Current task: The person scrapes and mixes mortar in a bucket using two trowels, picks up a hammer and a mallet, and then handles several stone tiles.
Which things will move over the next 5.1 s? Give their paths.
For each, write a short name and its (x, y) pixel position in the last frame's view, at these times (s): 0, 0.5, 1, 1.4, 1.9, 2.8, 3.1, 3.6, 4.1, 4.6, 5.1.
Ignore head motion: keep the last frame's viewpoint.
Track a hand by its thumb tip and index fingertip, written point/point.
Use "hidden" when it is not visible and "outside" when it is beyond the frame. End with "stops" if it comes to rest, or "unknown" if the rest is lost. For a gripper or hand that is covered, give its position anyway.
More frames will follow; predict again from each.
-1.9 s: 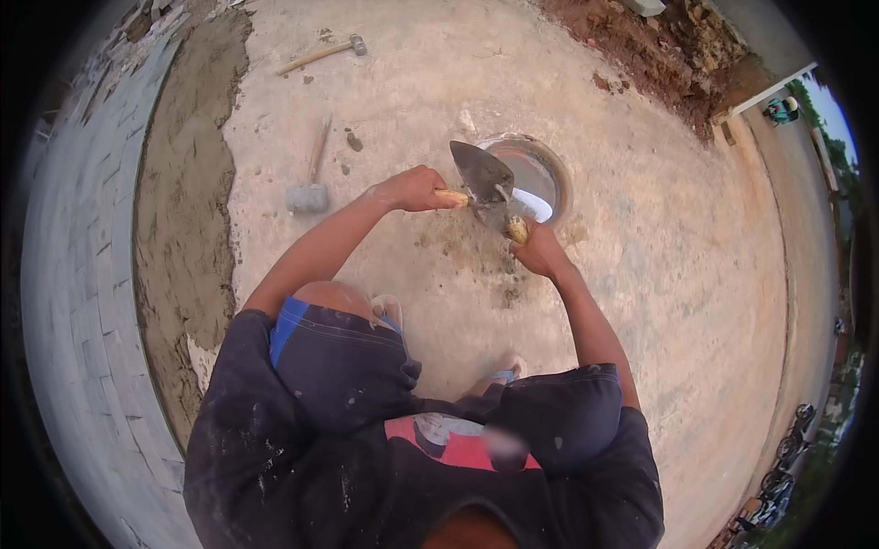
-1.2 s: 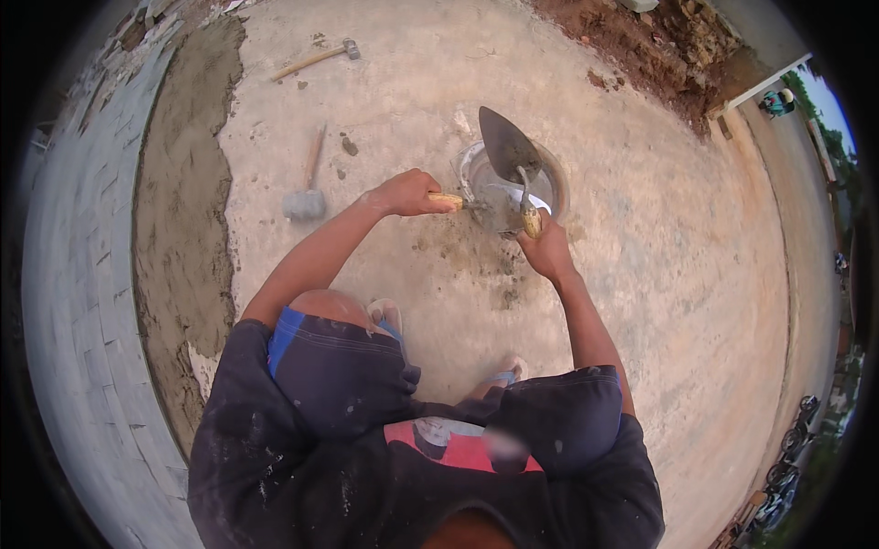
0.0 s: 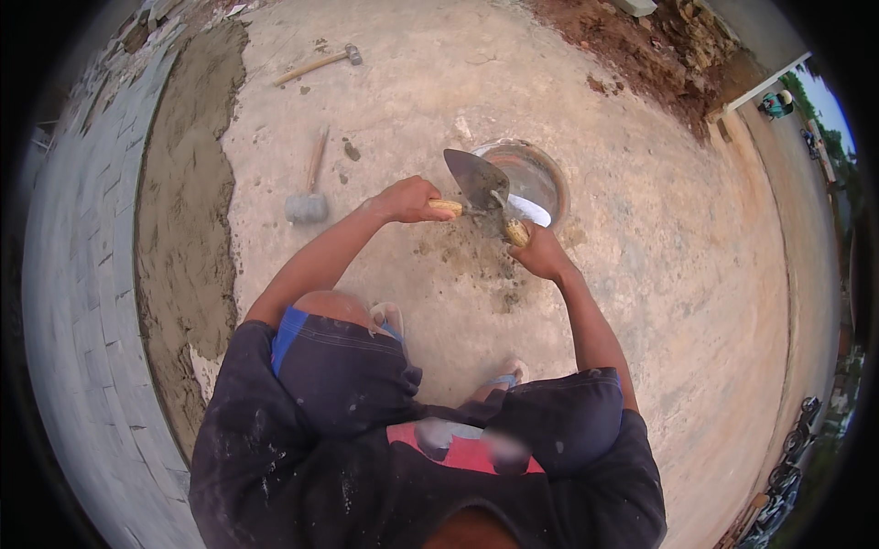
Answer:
dark pointed trowel with wooden handle: (488, 189) (499, 194) (500, 195) (513, 166) (503, 165) (544, 173) (540, 177) (536, 168) (530, 175) (513, 189) (560, 202)
mortar-stained steel trowel with wooden handle: (478, 214) (477, 213) (476, 212) (487, 210) (485, 212) (490, 201) (488, 192) (486, 192) (489, 192) (483, 189) (499, 206)
left hand: (452, 218)/(431, 209) (451, 217)/(429, 208) (450, 218)/(429, 208) (452, 218)/(430, 209) (453, 220)/(433, 208) (456, 213)/(430, 208) (463, 213)/(435, 212) (464, 213)/(436, 222) (471, 215)/(445, 228) (470, 215)/(447, 229) (479, 196)/(463, 190)
right hand: (513, 249)/(515, 230) (521, 256)/(524, 239) (518, 258)/(524, 239) (519, 241)/(524, 220) (519, 243)/(518, 218) (534, 243)/(542, 233) (522, 244)/(533, 236) (511, 232)/(527, 223) (508, 235)/(528, 225) (507, 247)/(515, 238) (547, 256)/(557, 252)

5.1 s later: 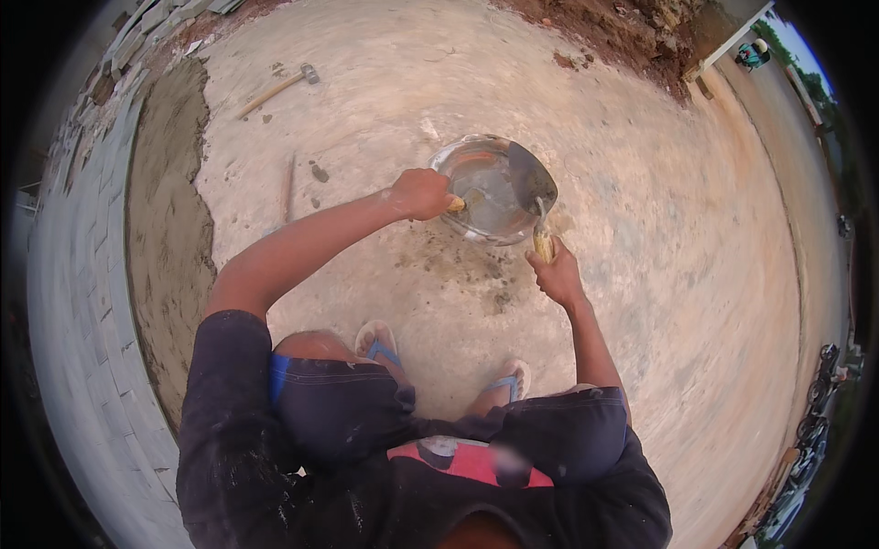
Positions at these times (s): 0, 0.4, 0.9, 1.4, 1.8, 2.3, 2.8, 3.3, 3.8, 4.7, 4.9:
dark pointed trowel with wooden handle: (536, 194) (542, 197) (551, 203) (550, 207) (548, 205) (546, 207) (550, 207) (549, 206) stops
mortar-stained steel trowel with wooden handle: (472, 209) (437, 197) (410, 189) (411, 195) (406, 193) (405, 190) (412, 189) (413, 186) (412, 180) (446, 202) (445, 200)
left hand: (450, 202)/(433, 198) (454, 222)/(453, 215) (457, 206)/(458, 201) (462, 203)/(463, 195) (461, 205)/(459, 199) (453, 202)/(453, 203) (460, 202)/(461, 200) (460, 203)/(460, 198) (455, 197)/(457, 196) (455, 191)/(451, 184) (446, 196)/(451, 191)

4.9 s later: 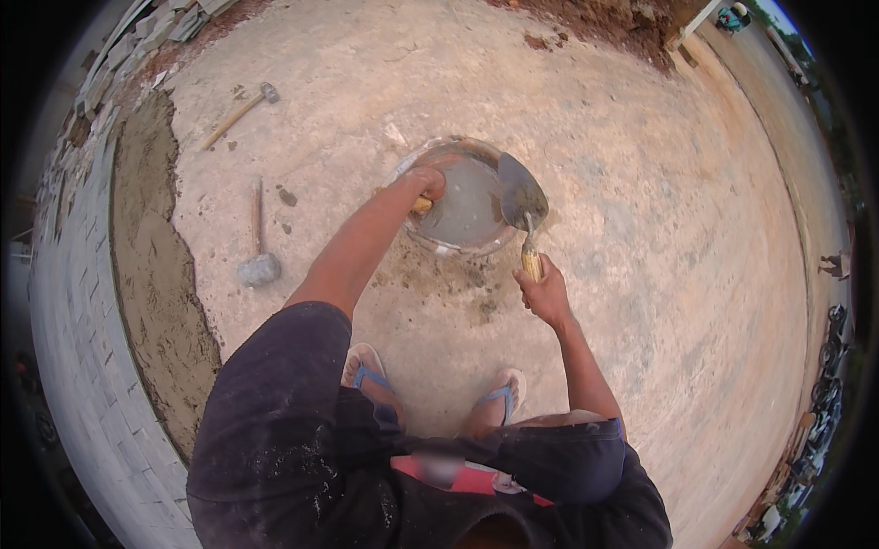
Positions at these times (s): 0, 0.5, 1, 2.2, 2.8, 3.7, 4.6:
mortar-stained steel trowel with wooden handle: (424, 207) (395, 199) (392, 201) (432, 212) (406, 193) (424, 178) (428, 173)
left hand: (424, 203)/(431, 196) (443, 207)/(444, 204) (437, 204)/(442, 200) (437, 196)/(442, 197) (451, 205)/(455, 195) (445, 206)/(442, 204) (467, 201)/(471, 176)

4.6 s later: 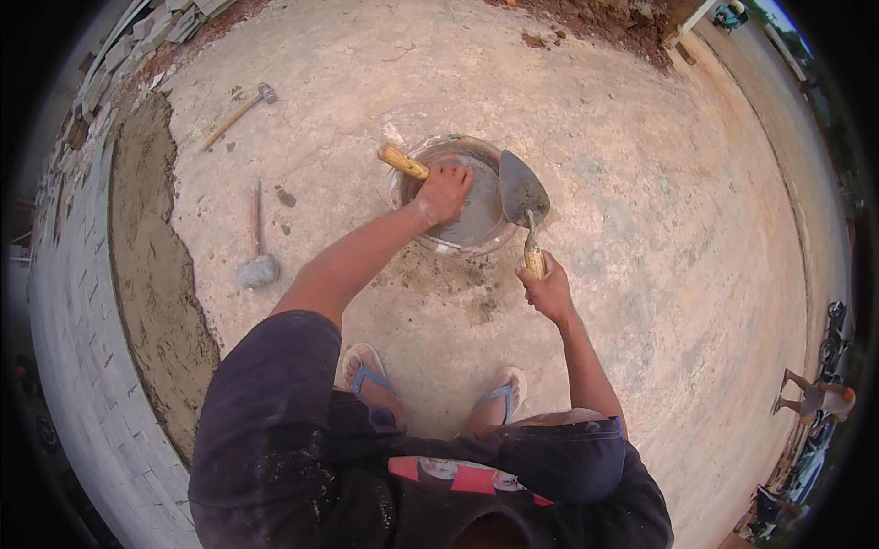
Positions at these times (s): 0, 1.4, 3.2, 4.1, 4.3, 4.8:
dark pointed trowel with wooden handle: (526, 203) (486, 221) (525, 210) stops
mortar-stained steel trowel with wooden handle: (420, 173) (433, 179) (422, 173) (396, 184) (395, 185) (407, 182)
left hand: (460, 200)/(464, 175) (487, 201)/(483, 206) (446, 181)/(446, 179) (445, 211)/(444, 200) (443, 217)/(440, 206) (449, 195)/(443, 188)
right hand: (519, 270)/(528, 260) (507, 230)/(498, 237) (522, 262)/(522, 248) stops

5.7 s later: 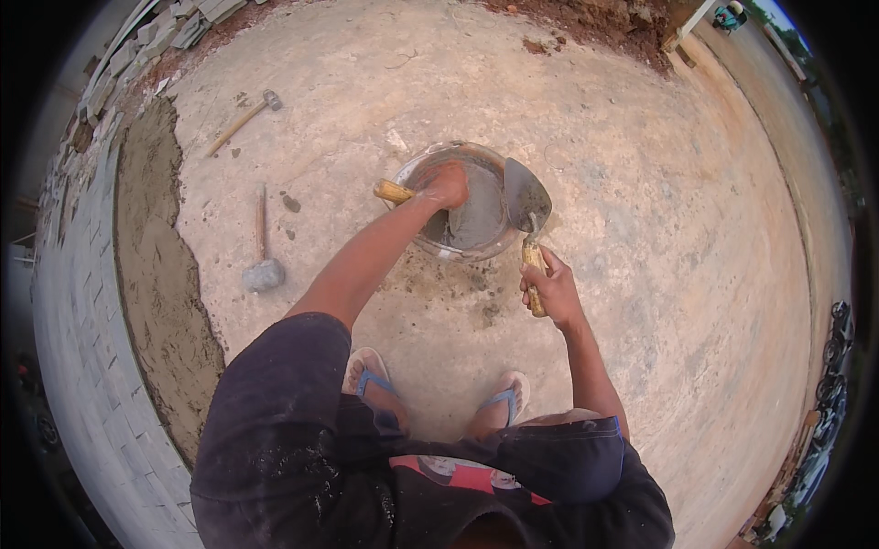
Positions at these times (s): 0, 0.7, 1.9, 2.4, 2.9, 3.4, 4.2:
dark pointed trowel with wooden handle: (529, 209) (520, 197) (552, 189) (553, 191) (545, 175) (532, 148) (425, 135)
mortar-stained steel trowel with wooden handle: (419, 205) (450, 197) (484, 184) (487, 171) (476, 156) (448, 126) (383, 61)
left hand: (468, 194)/(458, 185) (433, 209)/(435, 203) (470, 221)/(460, 212) (476, 199)/(473, 181) (475, 197)/(469, 181) (449, 194)/(438, 190) (403, 211)/(390, 210)
right hand: (523, 267)/(526, 249) (512, 268)/(517, 248) (535, 264)/(544, 239) (536, 268)/(544, 243) (529, 261)/(541, 232) (530, 271)/(544, 234) (513, 322)/(526, 251)

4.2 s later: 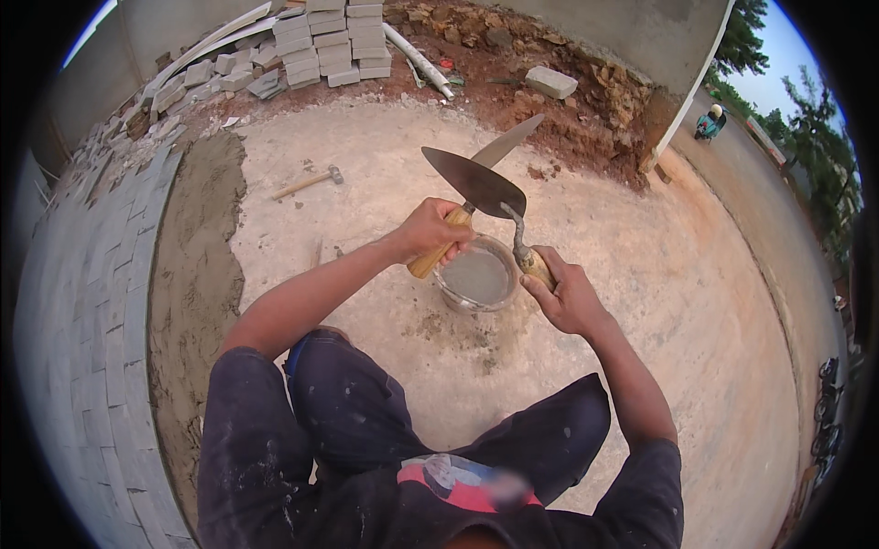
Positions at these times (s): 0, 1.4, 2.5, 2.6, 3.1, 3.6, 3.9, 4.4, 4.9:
dark pointed trowel with wooden handle: (496, 196) (487, 189) (481, 192) (490, 183) (498, 177) (482, 191) (487, 187) (487, 187) (489, 180)
mortar-stained steel trowel with wooden handle: (479, 165) (487, 147) (484, 153) (492, 139) (455, 179) (490, 151) (492, 146) (477, 140) (477, 134)
left hand: (473, 235)/(465, 235) (449, 226)/(440, 233) (451, 237)/(439, 243) (451, 232)/(440, 238) (450, 234)/(441, 238) (451, 241)/(440, 242) (451, 240)/(440, 241) (449, 218)/(444, 207) (440, 198)/(449, 206)
right hand: (525, 281)/(530, 254) (507, 282)/(514, 253) (502, 281)/(511, 256) (505, 277)/(512, 252) (508, 276)/(514, 251) (508, 280)/(513, 253) (508, 279)/(513, 253) (508, 274)/(514, 249) (500, 268)/(510, 245)

